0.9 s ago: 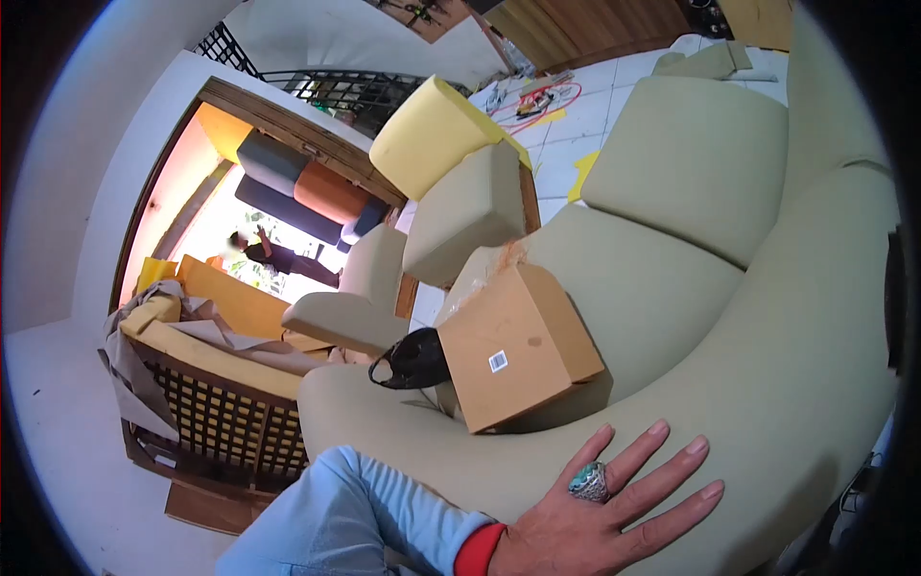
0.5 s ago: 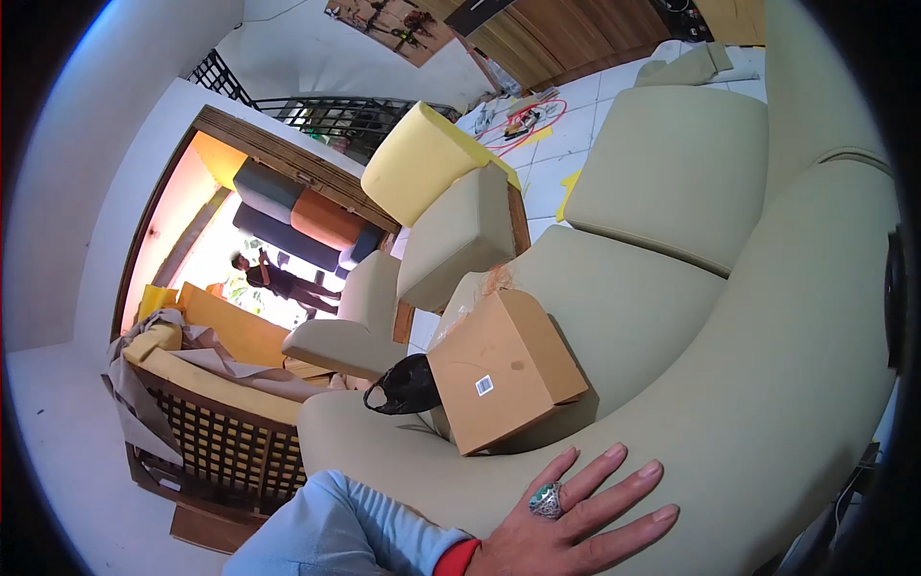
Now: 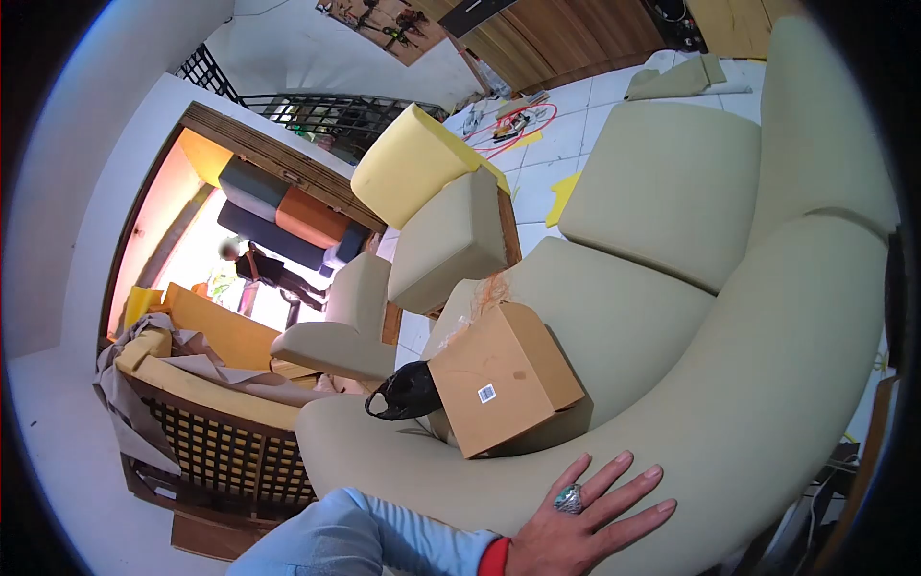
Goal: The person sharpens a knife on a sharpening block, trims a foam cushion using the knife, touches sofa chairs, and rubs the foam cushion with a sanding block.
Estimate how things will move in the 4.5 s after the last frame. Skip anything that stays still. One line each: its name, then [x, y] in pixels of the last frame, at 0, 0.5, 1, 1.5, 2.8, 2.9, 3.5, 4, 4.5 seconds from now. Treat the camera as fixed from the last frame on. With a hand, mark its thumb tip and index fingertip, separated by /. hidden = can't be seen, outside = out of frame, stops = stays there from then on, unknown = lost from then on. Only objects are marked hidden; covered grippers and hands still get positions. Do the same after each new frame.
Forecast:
brown wooden sanding block: hidden hidden hidden hidden [213, 449] [213, 441] [266, 369] [271, 358] [275, 305]
left hand: outside/[668, 512] outside/[651, 512] [625, 575]/[658, 508] [608, 565]/[653, 495] [221, 447]/[233, 453] [223, 437]/[234, 444] [300, 373]/[304, 381] [304, 395]/[311, 398] [299, 325]/[305, 326]
right hand: [735, 486]/[735, 484] outside [681, 549]/[698, 554] [693, 521]/[710, 511] [198, 462]/[200, 422] [197, 452]/[202, 414] [254, 384]/[268, 373] [260, 362]/[273, 370] [269, 300]/[284, 307]

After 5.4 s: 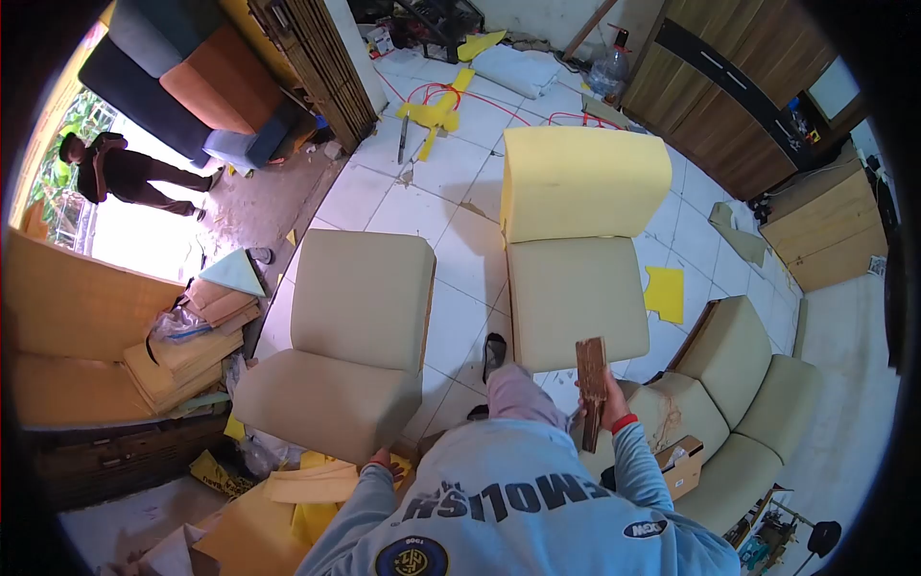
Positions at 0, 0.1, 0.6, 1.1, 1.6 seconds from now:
brown wooden sanding block: [591, 386] [597, 356] [585, 148] [593, 139] [593, 138]
left hand: [391, 443]/[395, 451] [398, 432]/[397, 436] [393, 315]/[390, 318] [377, 75]/[375, 76] [491, 76]/[493, 82]
right hand: [608, 367]/[583, 374] [617, 335]/[588, 344] [584, 152]/[590, 162] [573, 135]/[607, 145] [574, 131]/[608, 143]

